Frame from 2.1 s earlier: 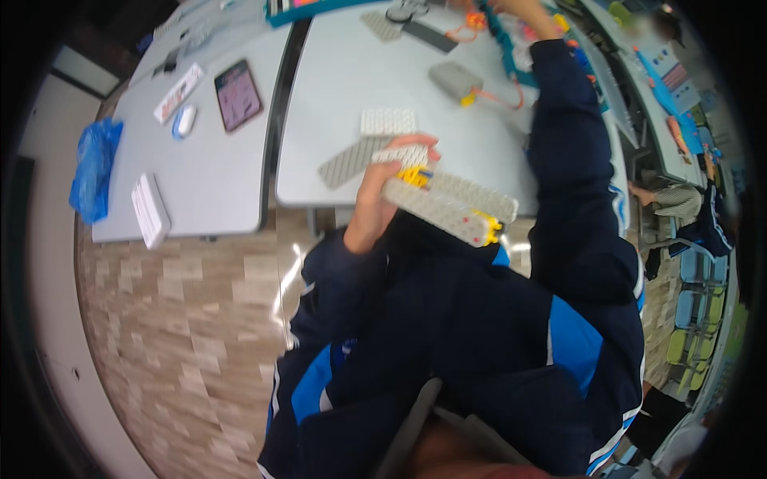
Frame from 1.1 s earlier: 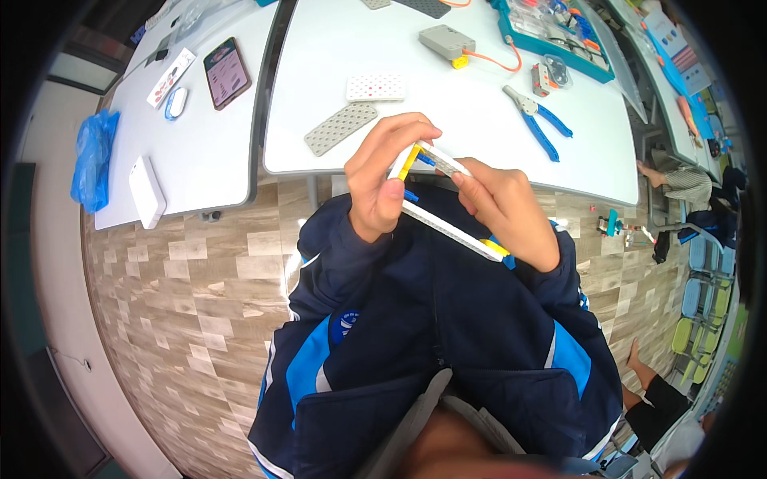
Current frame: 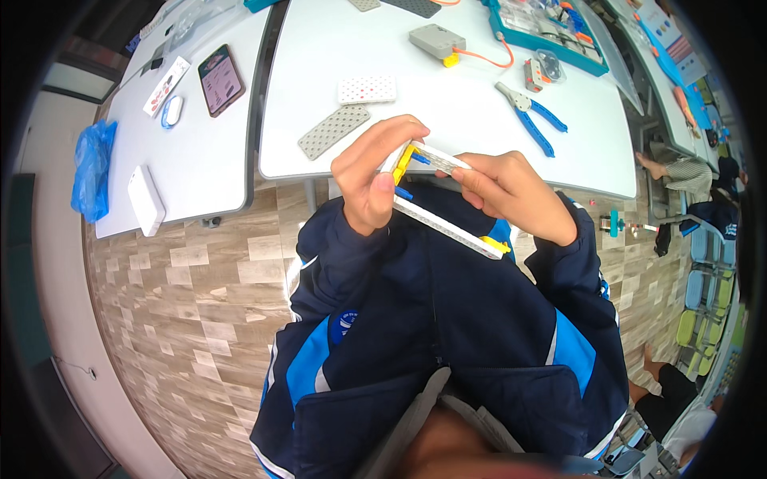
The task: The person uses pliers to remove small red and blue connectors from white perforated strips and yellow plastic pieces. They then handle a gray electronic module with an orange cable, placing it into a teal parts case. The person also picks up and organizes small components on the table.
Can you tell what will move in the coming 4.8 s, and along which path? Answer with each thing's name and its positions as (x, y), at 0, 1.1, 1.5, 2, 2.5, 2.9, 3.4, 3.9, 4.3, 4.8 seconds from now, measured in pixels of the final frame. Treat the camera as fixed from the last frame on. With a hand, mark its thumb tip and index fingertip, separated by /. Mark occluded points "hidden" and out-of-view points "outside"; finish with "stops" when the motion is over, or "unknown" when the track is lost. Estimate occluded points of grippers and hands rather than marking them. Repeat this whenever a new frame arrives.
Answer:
long white perforated strip with one yellow end: (448, 162) (476, 118) (467, 96) (482, 101) stops
long white perforated strip with yellow and blue connectors: (446, 225) (328, 168) (417, 168) (403, 177) (444, 129) (448, 110) (452, 123) stops
white perforated rectangular plate: (393, 158) (329, 124) (368, 118) (394, 123) (337, 117) (356, 117) (370, 120) (383, 126) stops
blue-handled gray pliers: (525, 108) (525, 108) (525, 108) (525, 108) (525, 108) (525, 108) (529, 110) (424, 155) (418, 153) (420, 160)
small yellow square block: (495, 244) (347, 173) (479, 169) hidden hidden hidden (485, 152) stops
small red connector pin: hidden (335, 132) (376, 126) (361, 121) (346, 116) (365, 115) (376, 122) (388, 130) stops
left hand: (388, 167)/(415, 130) (285, 118)/(342, 92) (336, 109)/(390, 90) (392, 122)/(417, 112) (300, 105)/(354, 80) (319, 98)/(373, 81) (343, 98)/(390, 92) (361, 102)/(406, 98) (366, 103)/(408, 103) (369, 108)/(411, 104)
right hand: (460, 169)/(456, 183) (471, 119)/(464, 134) (469, 109)/(467, 93) (419, 187)/(419, 184) (453, 147)/(454, 141) (454, 123)/(457, 104) (534, 129)/(544, 102) (448, 181)/(455, 138) (455, 181)/(456, 135) (455, 186)/(457, 139)

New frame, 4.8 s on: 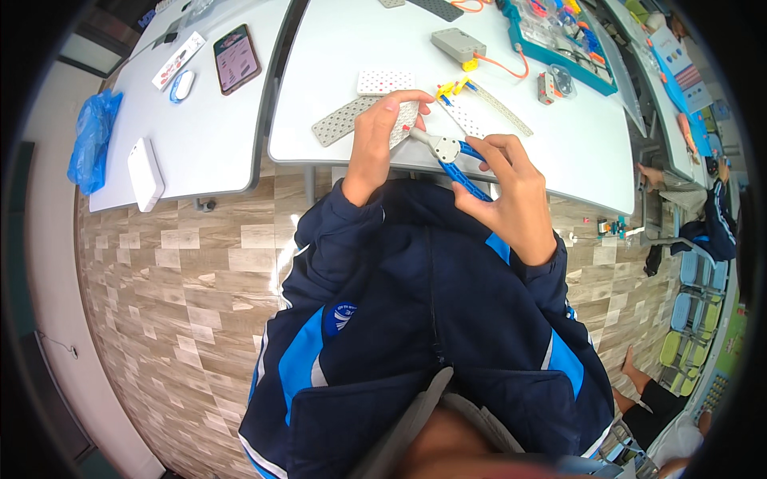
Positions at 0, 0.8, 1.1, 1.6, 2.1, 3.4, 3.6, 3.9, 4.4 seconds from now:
white perforated rectangular plate: (404, 122) (414, 134) (352, 101) (409, 117) hidden (406, 130) (406, 129) (407, 123) (332, 69)
blue-handled gray pliers: (449, 152) (445, 186) (480, 194) (475, 192) (561, 115) hidden hidden hidden (554, 117)
small red connector pin: (405, 127) (407, 146) (447, 148) hidden hidden hidden hidden hidden hidden
left hand: (391, 100)/(429, 102) (404, 140)/(434, 123) (329, 84)/(376, 88) (442, 149)/(435, 148) (445, 143)/(439, 156) (370, 104)/(414, 98) (361, 102)/(414, 95) (385, 101)/(411, 88) (337, 58)/(324, 48)
right hand: (465, 186)/(472, 141) (466, 175)/(439, 217) (500, 180)/(468, 221) (491, 186)/(460, 210) (553, 127)/(572, 113) outside outside (473, 93)/(461, 74) (428, 193)/(420, 174)

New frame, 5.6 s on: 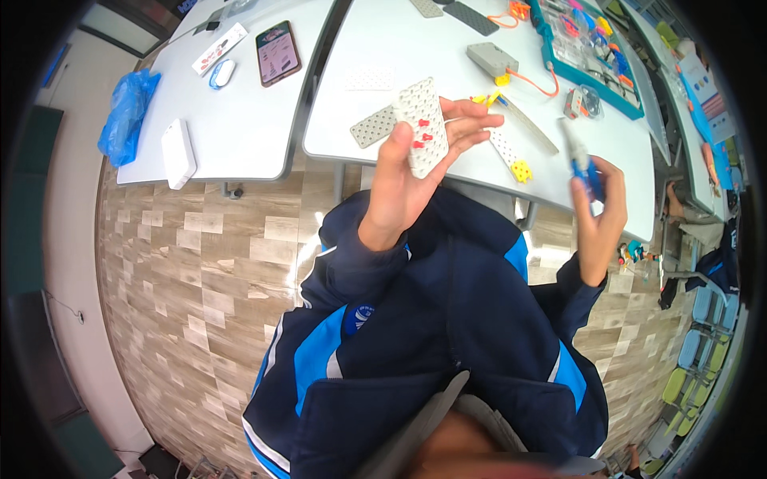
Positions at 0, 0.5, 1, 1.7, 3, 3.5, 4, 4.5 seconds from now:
white perforated rectangular plate: (421, 127) (462, 163) (469, 155) (468, 91) (401, 82) (423, 108) (429, 116) (416, 103)
blue-handled gray pliers: (582, 165) (530, 191) (524, 188) (511, 131) (516, 181) (473, 162) (511, 141) (521, 142)
small red connector pin: (423, 122) (469, 167) hidden hidden (491, 134) (427, 143) hidden hidden
small red connector pin: (427, 137) (470, 174) hidden hidden (399, 94) (421, 108) (425, 116) (422, 119)
small red connector pin: (417, 145) (467, 181) hidden hidden (389, 97) (412, 110) (413, 116) (414, 124)
left hand: (398, 122)/(465, 98) (465, 178)/(499, 130) (487, 194)/(484, 110) (466, 87)/(486, 78) (366, 56)/(417, 44) (389, 91)/(425, 78) (420, 87)/(438, 79) (454, 99)/(448, 86)
right hand: (572, 178)/(590, 161) (525, 219)/(555, 167) (517, 216)/(546, 169) (513, 153)/(533, 120) (539, 172)/(500, 205) (474, 187)/(488, 147) (508, 163)/(526, 127) (519, 161)/(536, 129)

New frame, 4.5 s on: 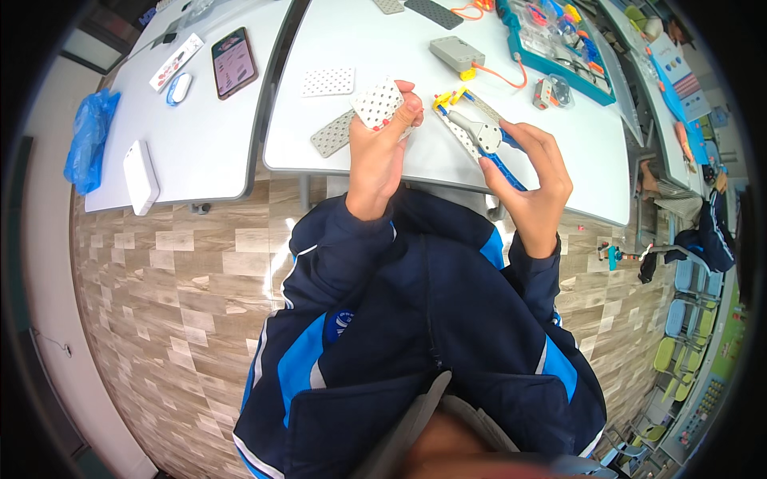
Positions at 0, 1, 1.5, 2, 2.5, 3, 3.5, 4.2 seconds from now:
white perforated rectangular plate: (378, 105) (406, 68) (421, 88) (440, 99) (369, 119) (376, 82) (384, 65) (402, 120)
blue-handled gray pliers: (491, 140) (490, 138) (464, 139) (448, 170) (467, 186) (460, 186) (461, 177) (451, 161)
small red connector pin: (385, 122) (400, 76) (412, 112) (419, 125) (427, 139) hidden hidden hidden
small red connector pin: (376, 128) (392, 78) (412, 119) hidden hidden hidden hidden (393, 134)
left hand: (418, 99)/(411, 86) (383, 32)/(435, 53) (382, 67)/(438, 83) (409, 106)/(438, 105) (403, 143)/(391, 106) (391, 86)/(383, 80) (400, 65)/(393, 68) (375, 79)/(430, 97)
right hand: (489, 159)/(506, 125) (488, 161)/(508, 129) (466, 160)/(485, 121) (466, 156)/(453, 191) (492, 170)/(465, 208) (490, 173)/(454, 206) (492, 169)/(451, 185) (457, 186)/(474, 141)

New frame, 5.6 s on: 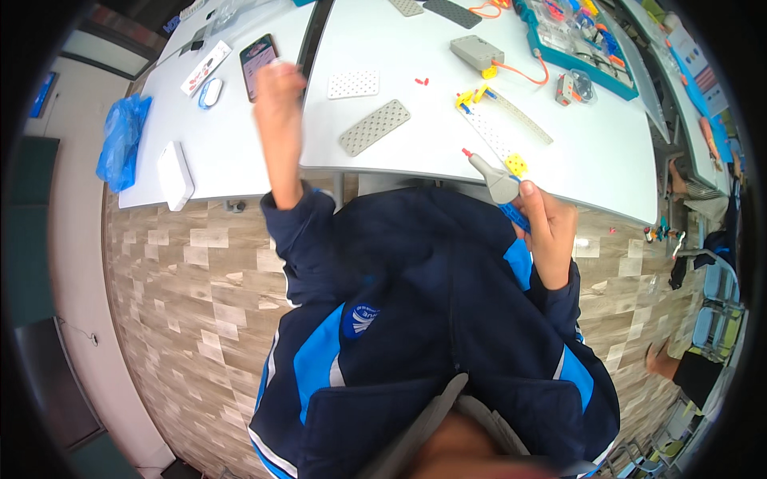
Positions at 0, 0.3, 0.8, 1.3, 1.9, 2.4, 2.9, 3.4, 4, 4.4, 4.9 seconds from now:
long white perforated strip with yellow and blue connectors: (489, 133) (489, 133) (489, 133) (489, 133) (489, 133) (489, 133) (489, 133) (450, 163) (375, 213) (383, 191) (427, 138)
white perforated rectangular plate: (276, 72) (361, 71) (357, 82) stops
blue-handled gray pliers: (505, 192) (498, 191) (495, 189) (485, 192) (506, 191) (581, 127) (572, 130) stops
small yellow square block: (515, 164) (515, 164) (515, 164) (515, 164) (515, 164) (515, 164) (515, 164) (493, 194) (445, 262) (463, 199) (467, 140)
small red connector pin: (466, 152) (458, 153) (458, 149) (450, 151) (419, 79) (422, 89) stops
left hand: (293, 68)/(300, 71) (385, 89)/(361, 55) (394, 98)/(383, 62) (454, 149)/(449, 150) (409, 73)/(413, 69) (413, 75)/(418, 68) (429, 79)/(425, 56) (429, 134)/(412, 86) (386, 188)/(385, 171) (383, 162)/(384, 147) (456, 137)/(447, 131)
right hand: (519, 183)/(509, 209) (513, 186)/(505, 208) (512, 183)/(502, 206) (511, 182)/(486, 217) (537, 182)/(503, 224) (580, 140)/(586, 134) (537, 155)/(553, 137) (477, 207)/(490, 181) (433, 283)/(437, 235) (477, 183)/(458, 197) (481, 125)/(468, 136)

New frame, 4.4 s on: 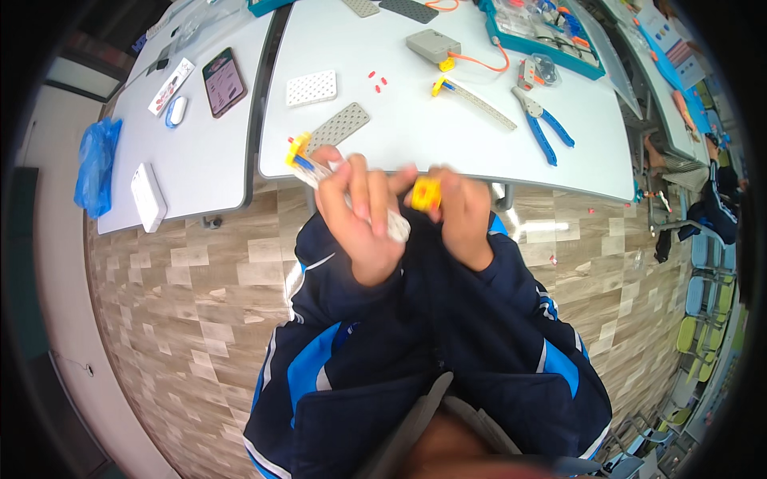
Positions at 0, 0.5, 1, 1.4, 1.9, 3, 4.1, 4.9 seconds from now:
long white perforated strip with yellow and blue connectors: (342, 194) (386, 136) (372, 158) (406, 146) (370, 114) (336, 117) (420, 130) (371, 183)
small yellow square block: (425, 194) (426, 134) (418, 107) stops
left hand: (340, 165)/(339, 150) (414, 132)/(406, 128) (340, 113)/(384, 121) (427, 155)/(401, 126) (333, 124)/(377, 91) (319, 135)/(363, 101) (423, 169)/(421, 129) (403, 194)/(412, 171)
right hand: (437, 177)/(421, 192) (439, 118)/(428, 130) (418, 118)/(427, 102) (432, 120)/(418, 130) (391, 196)/(391, 178) (390, 206)/(393, 178) (436, 167)/(425, 136) (424, 199)/(421, 168)

